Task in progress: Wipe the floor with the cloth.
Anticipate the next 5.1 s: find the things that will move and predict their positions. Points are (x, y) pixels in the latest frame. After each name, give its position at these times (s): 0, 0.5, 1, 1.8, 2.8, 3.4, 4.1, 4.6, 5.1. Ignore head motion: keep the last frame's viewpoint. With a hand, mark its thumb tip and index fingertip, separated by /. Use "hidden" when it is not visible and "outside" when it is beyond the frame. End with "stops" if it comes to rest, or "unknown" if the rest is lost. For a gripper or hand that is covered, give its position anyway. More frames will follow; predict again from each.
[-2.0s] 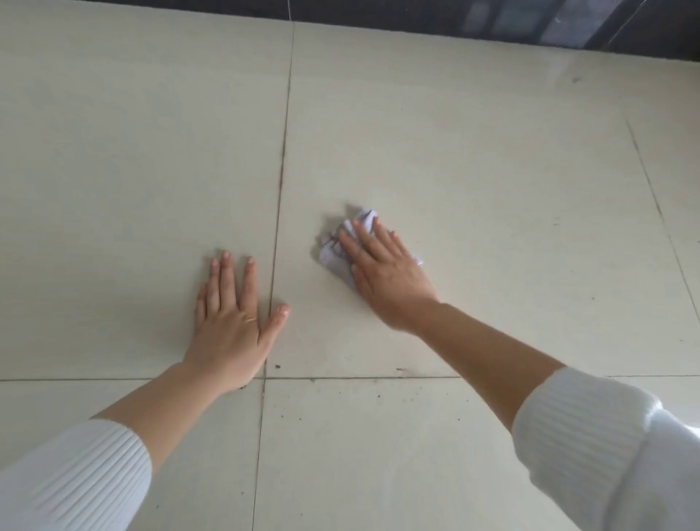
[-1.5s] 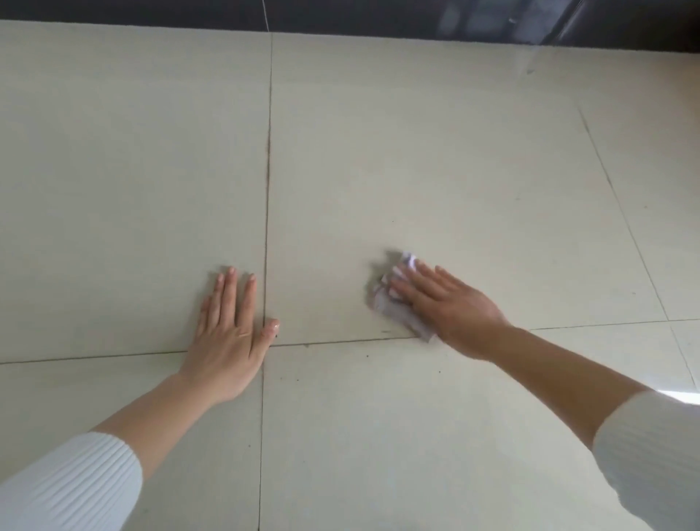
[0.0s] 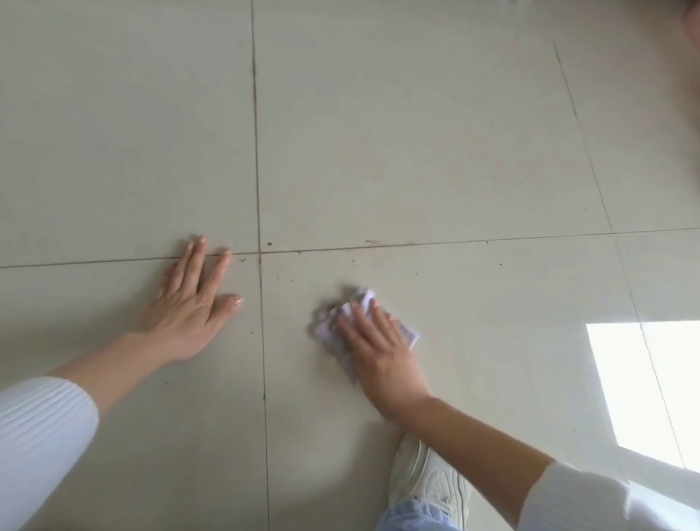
pale purple cloth: (355, 331) (332, 232) (190, 405) (226, 257) (148, 323) (195, 159) (176, 70) (224, 32) (108, 115)
left hand: (235, 296)/(218, 248) (169, 298)/(127, 258) (139, 315)/(108, 273) (130, 297)/(103, 255) (78, 262)/(76, 238) (64, 179)/(44, 155) (65, 142)/(42, 115) stops
right hand: (356, 355)/(342, 314) (337, 239)/(325, 206) (214, 431)/(165, 417) (235, 282)/(209, 250) (171, 334)/(126, 324) (202, 178)/(181, 148) (176, 85)/(165, 56) (218, 36)/(226, 12) (118, 132)/(98, 116)

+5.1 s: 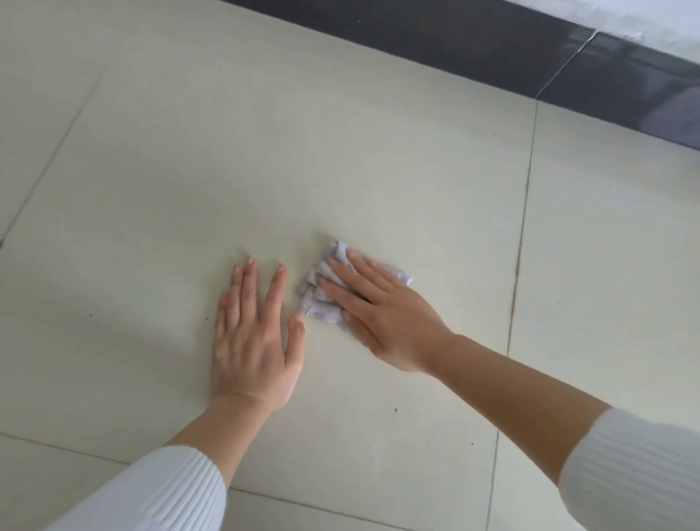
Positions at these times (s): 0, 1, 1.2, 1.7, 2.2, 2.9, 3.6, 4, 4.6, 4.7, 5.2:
pale purple cloth: (342, 285) outside (376, 486) (473, 438) outside outside (323, 513) outside (284, 427) (205, 429) (72, 525)
left hand: (292, 314)/(273, 268) (293, 314)/(277, 268) (305, 316)/(281, 265) (229, 478)/(234, 399) (217, 494)/(220, 425) outside/(81, 464) outside outside outside outside outside
right hand: (349, 312)/(328, 279) outside (419, 502)/(364, 469) (474, 479)/(458, 411) outside outside outside/(333, 495) outside (272, 459)/(290, 408) (209, 475)/(204, 421) outside/(84, 516)

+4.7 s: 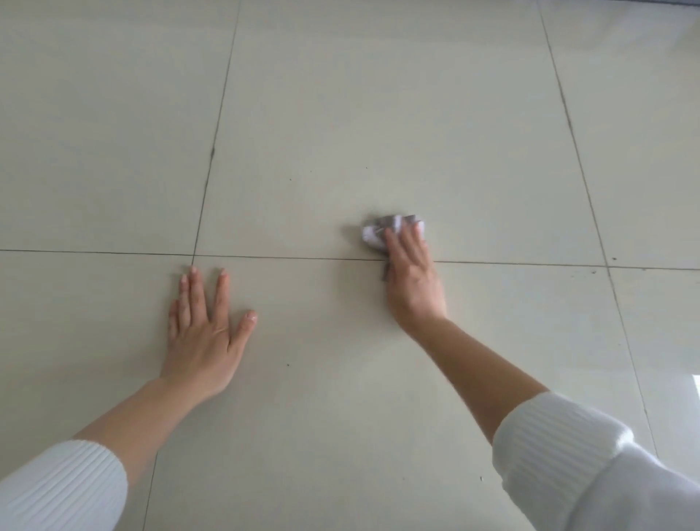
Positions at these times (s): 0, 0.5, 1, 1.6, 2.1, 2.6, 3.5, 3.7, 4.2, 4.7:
pale purple cloth: (392, 234) (327, 307) (394, 162) (364, 203) (409, 93) (338, 144) (313, 116) (443, 106) (396, 72) (366, 141)
left hand: (250, 312)/(219, 270) (236, 298)/(218, 260) (241, 274)/(216, 236) (218, 231)/(205, 208) (223, 170)/(203, 147) (223, 168)/(202, 149) (224, 173)/(203, 150) stops
right hand: (402, 268)/(390, 229) (360, 318)/(333, 301) (392, 182)/(392, 151) (396, 231)/(364, 195) (408, 113)/(406, 89) (363, 160)/(339, 144) (350, 130)/(313, 110) (455, 125)/(444, 102) (402, 88)/(391, 63) (393, 158)/(360, 140)

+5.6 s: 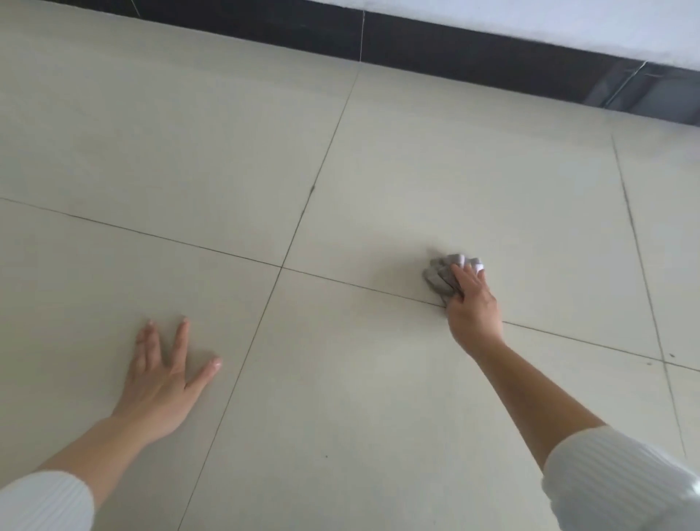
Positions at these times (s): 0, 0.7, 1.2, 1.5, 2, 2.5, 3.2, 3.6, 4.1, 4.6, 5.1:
pale purple cloth: (452, 276) (317, 312) (211, 350) (193, 412) (257, 222) (117, 364) (192, 203) (186, 265) (293, 156) (295, 147) (231, 156)
left hand: (212, 360)/(175, 317) (192, 324)/(172, 290) (138, 334)/(122, 299) (129, 331)/(121, 297) (112, 262)/(101, 238) (112, 264)/(103, 242) (109, 265)/(103, 241) (140, 210)/(130, 193) (180, 190)/(167, 172) stops
right hand: (462, 299)/(447, 272) (354, 340)/(323, 295) (251, 365)/(212, 329) (230, 402)/(189, 388) (273, 248)/(263, 206) (137, 362)/(122, 346) (215, 226)/(196, 187) (217, 269)/(179, 250) (304, 171)/(295, 155) (301, 150)/(297, 139) (242, 167)/(229, 151)

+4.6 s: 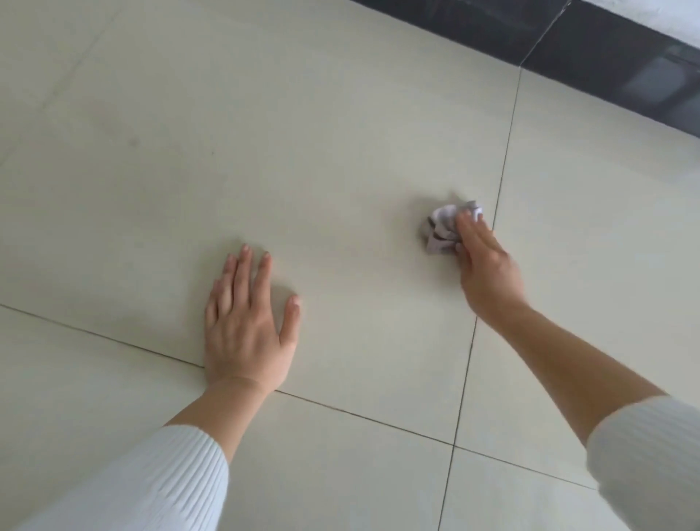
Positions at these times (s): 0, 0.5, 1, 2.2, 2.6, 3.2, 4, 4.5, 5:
pale purple cloth: (452, 228) (354, 232) (434, 135) (277, 321) (279, 329) (272, 156) (144, 389) (268, 273) (220, 366)
left hand: (289, 296)/(260, 257) (289, 297)/(260, 258) (287, 298)/(259, 258) (225, 284)/(237, 246) (116, 267)/(124, 222) (125, 268)/(128, 221) (117, 268)/(125, 224) (121, 274)/(123, 218) (83, 334)/(101, 276)
right hand: (465, 239)/(453, 214) (371, 252)/(350, 222) (443, 168)/(431, 141) (305, 352)/(275, 299) (304, 378)/(290, 310) (293, 192)/(279, 140) (177, 423)/(140, 370) (302, 313)/(270, 247) (239, 407)/(213, 343)

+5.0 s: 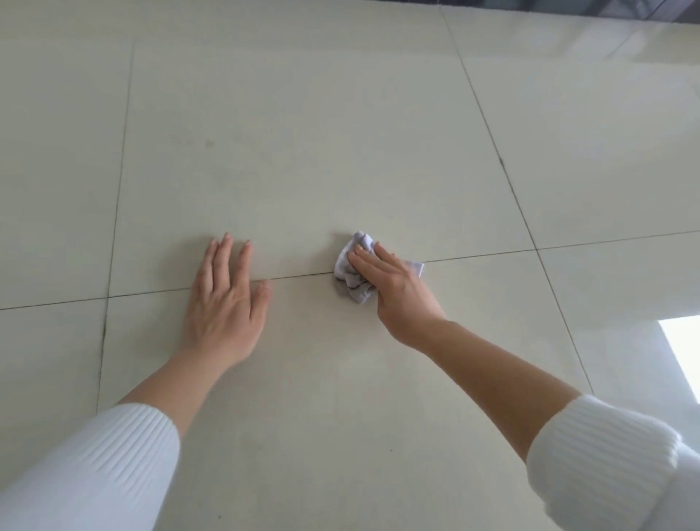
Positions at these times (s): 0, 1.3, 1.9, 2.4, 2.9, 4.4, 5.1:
pale purple cloth: (364, 268) (324, 454) (430, 278) (250, 404) (354, 256) (176, 379) (132, 482)
left hand: (264, 281)/(243, 246) (243, 398)/(232, 344) (202, 399)/(158, 351) (183, 397)/(166, 356) (131, 399)/(101, 356) (85, 407)/(66, 361) (72, 409)/(70, 363)
right hand: (392, 289)/(351, 255) (362, 483)/(323, 443) (436, 318)/(431, 280) (284, 423)/(248, 394) (377, 291)/(351, 248) (232, 366)/(169, 373) (184, 459)/(112, 480)

